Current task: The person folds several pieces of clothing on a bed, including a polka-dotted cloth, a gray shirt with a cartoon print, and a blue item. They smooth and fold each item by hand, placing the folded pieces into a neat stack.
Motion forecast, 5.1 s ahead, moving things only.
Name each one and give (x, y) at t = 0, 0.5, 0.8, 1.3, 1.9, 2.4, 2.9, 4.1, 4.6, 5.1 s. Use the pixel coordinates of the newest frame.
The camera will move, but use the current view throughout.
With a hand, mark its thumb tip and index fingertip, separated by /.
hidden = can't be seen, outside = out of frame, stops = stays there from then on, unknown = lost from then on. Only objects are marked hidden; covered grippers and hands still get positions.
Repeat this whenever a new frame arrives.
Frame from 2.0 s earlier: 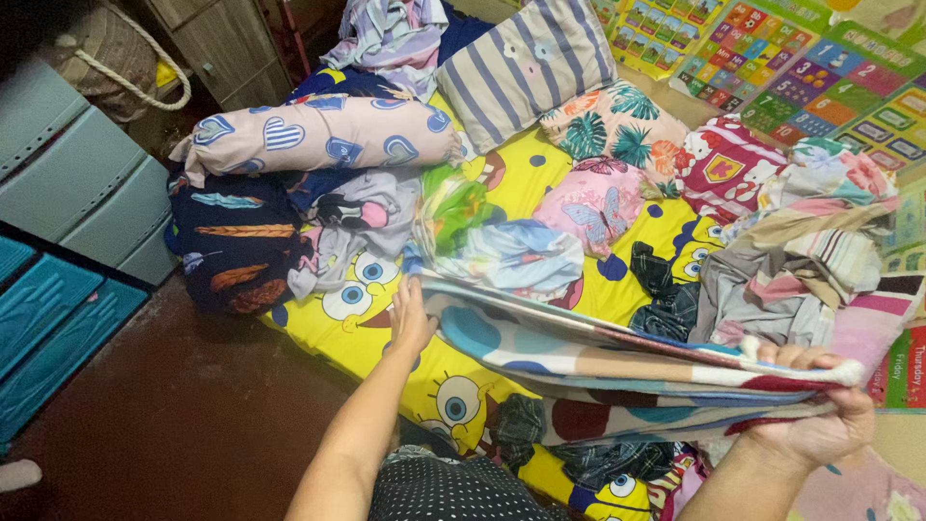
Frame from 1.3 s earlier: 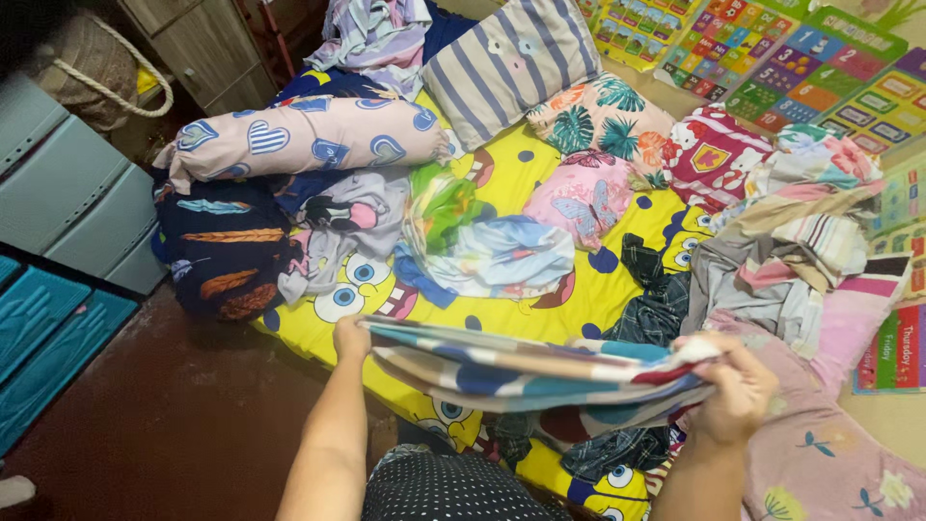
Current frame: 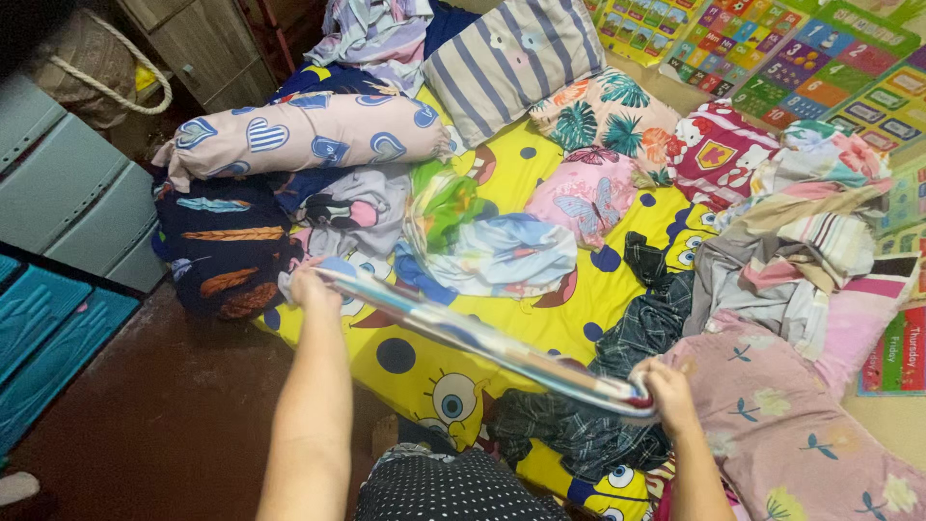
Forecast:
polka-dotted cloth: (477, 342) (467, 394) (487, 335) (482, 323) (471, 371) (505, 298) (475, 351) (483, 392) (526, 335) (567, 303)
left hand: (315, 265)/(321, 255) (316, 286)/(328, 283) (333, 243)/(346, 232) (332, 314)/(338, 310) (359, 293)/(353, 287) (364, 277)/(368, 269) (388, 349)/(386, 347) (472, 339)/(479, 322) (503, 273)/(509, 250) (499, 280)/(508, 264)
right hand: (641, 373)/(632, 376) (601, 426)/(598, 414) (642, 362)/(650, 361) (628, 397)/(630, 391) (633, 375)/(637, 369) (661, 356)/(664, 344) (561, 391)/(567, 387) (512, 415)/(517, 396) (616, 335)/(604, 324) (579, 370)/(592, 355)

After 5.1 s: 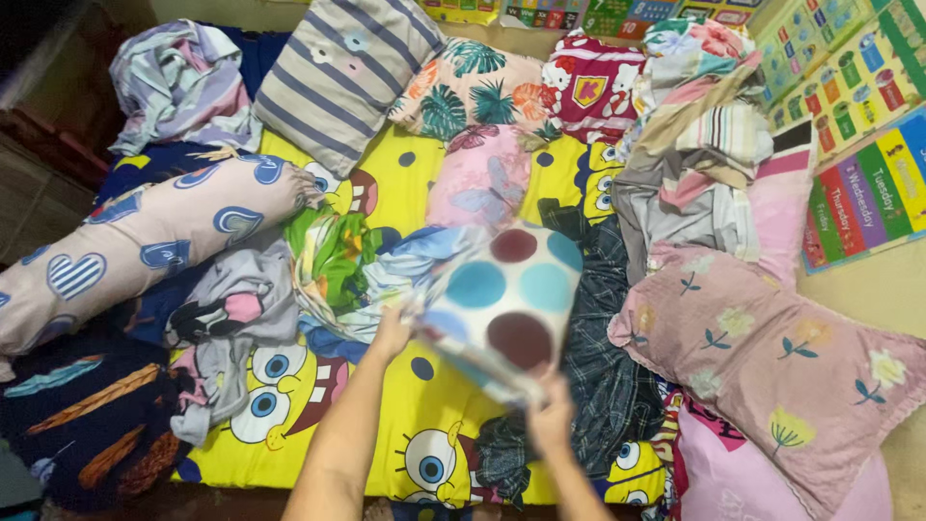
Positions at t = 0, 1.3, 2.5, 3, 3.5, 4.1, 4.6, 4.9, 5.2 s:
polka-dotted cloth: (499, 307) (486, 350) stops
gray cartoon-print cloth: (231, 318) (231, 318) (231, 318) (233, 328) (208, 386) (327, 372) (251, 459) (349, 387) (458, 379)
left hand: (414, 323)/(418, 301) (383, 476)/(389, 462) (289, 330)/(277, 323) (377, 376)/(378, 366) (356, 463)/(274, 438) (266, 404)/(244, 379) (432, 512)/(410, 443) (386, 433)/(279, 372) (347, 360)/(337, 333)
right hand: (528, 391)/(534, 369) (484, 470)/(490, 477) (397, 387)/(398, 358) (364, 384)/(366, 351) (376, 408)/(374, 374) (580, 313)/(584, 306) (401, 414)/(381, 375) (480, 354)/(477, 312) (555, 325)/(561, 290)

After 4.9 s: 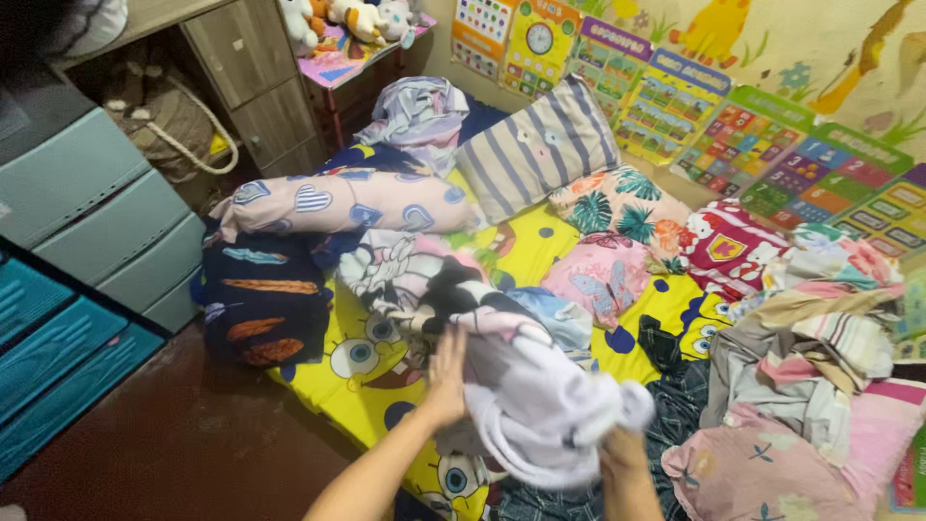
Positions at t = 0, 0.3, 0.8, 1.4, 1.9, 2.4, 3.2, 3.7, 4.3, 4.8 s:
gray cartoon-print cloth: (499, 355) (560, 390) (512, 364) (502, 367) (470, 291) (473, 358) (456, 357) (451, 358) (437, 362) (453, 351)
left hand: (496, 402)/(456, 328) (484, 347)/(484, 328) (531, 345)/(511, 293) (447, 358)/(447, 349) (439, 249)/(438, 219) (402, 293)/(395, 280) (381, 335)/(390, 326) (380, 291)/(390, 289) (441, 320)/(448, 309) (239, 247)/(243, 252)
right hand: (579, 384)/(588, 357) (637, 396)/(649, 375) (580, 381)/(588, 355) (562, 353)/(548, 337) (634, 332)/(635, 319) (602, 352)/(615, 347) (544, 341)/(542, 336) (543, 354)/(539, 353) (477, 378)/(474, 357) (631, 399)/(634, 395)

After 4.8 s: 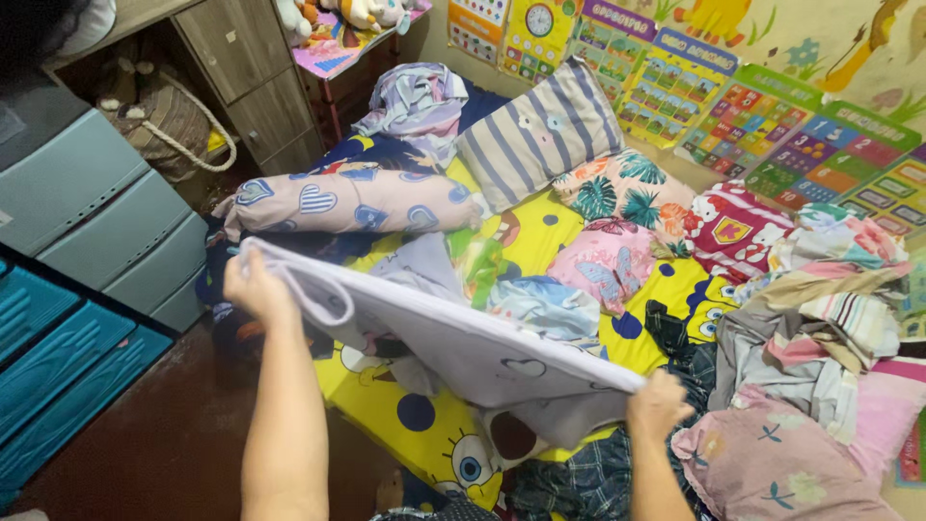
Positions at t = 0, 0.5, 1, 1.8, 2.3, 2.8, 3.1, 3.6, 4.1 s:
gray cartoon-print cloth: (470, 340) (466, 352) (455, 335) (482, 345) (442, 378) stops
left hand: (252, 246)/(257, 250) (407, 287)/(400, 266) (432, 309)/(435, 289) (410, 387)/(422, 357) (453, 331)/(425, 282) (469, 349)/(480, 345) (471, 341)/(471, 334) (481, 316)/(465, 298) (471, 340)/(466, 337)
right hand: (648, 381)/(651, 378) (582, 343)/(580, 321) (550, 357)/(547, 334) (631, 313)/(626, 305) (504, 344)/(499, 343) (512, 342)/(517, 351) (478, 353)/(479, 332) (484, 338)/(471, 330) (478, 341)/(472, 334)

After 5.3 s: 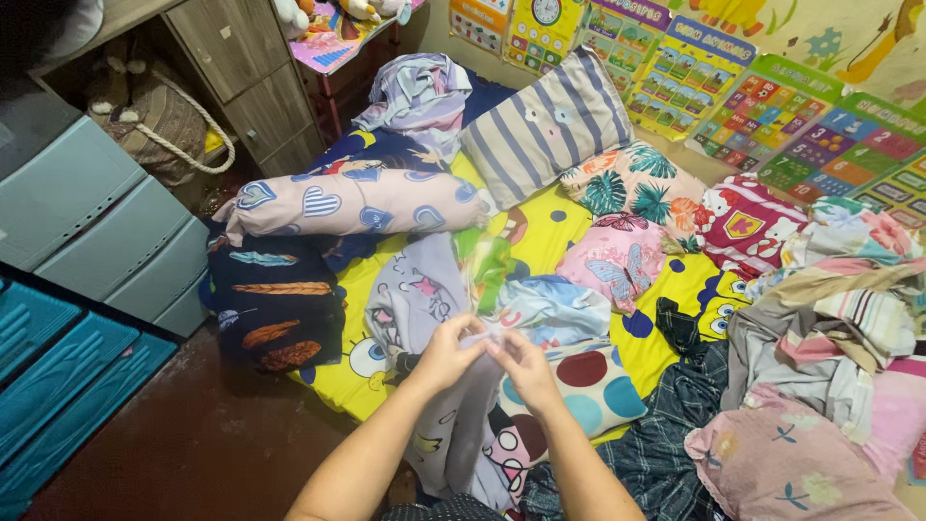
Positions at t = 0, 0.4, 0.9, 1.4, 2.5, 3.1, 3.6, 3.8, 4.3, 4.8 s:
gray cartoon-print cloth: (456, 391) (453, 393) (475, 385) (475, 385) (483, 388) (499, 384) (502, 389) (503, 389) (510, 384) (473, 344)
left hand: (489, 343)/(483, 336) (490, 369)/(471, 363) (473, 380)/(459, 368) (469, 368)/(468, 351) (475, 387)/(471, 349) (443, 349)/(443, 339) (451, 364)/(444, 360) (455, 364)/(447, 359) (455, 355)/(451, 351) (421, 280)/(418, 271)
right hand: (495, 348)/(487, 338) (512, 342)/(502, 335) (587, 334)/(580, 323) (584, 337)/(576, 326) (590, 346)/(580, 335) (645, 327)/(639, 318) (658, 321)/(657, 317) (657, 323)/(656, 318) (660, 326)/(660, 321) (637, 317)/(633, 311)

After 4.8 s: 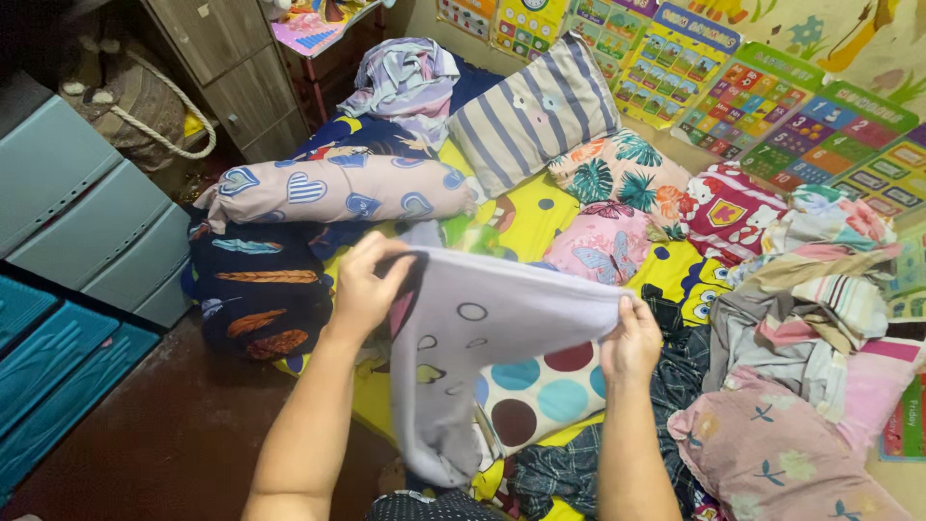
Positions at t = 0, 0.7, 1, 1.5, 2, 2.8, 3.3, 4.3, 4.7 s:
gray cartoon-print cloth: (463, 330) (467, 369) (441, 372) (439, 375) (463, 383) (503, 375) (481, 374) (456, 375) (480, 371)
left hand: (410, 265)/(407, 256) (474, 349)/(469, 340) (485, 359)/(478, 348) (478, 381)/(477, 367) (441, 344)/(413, 309) (402, 312)/(399, 308) (447, 370)/(458, 359) (486, 342)/(489, 332) (420, 354)/(417, 348)
right hand: (627, 303)/(623, 297) (572, 325)/(573, 317) (492, 359)/(492, 351) (493, 357)/(497, 355) (528, 384)/(528, 380) (671, 340)/(674, 339) (595, 329)/(598, 329) (537, 346)/(538, 345) (597, 329)/(600, 325)

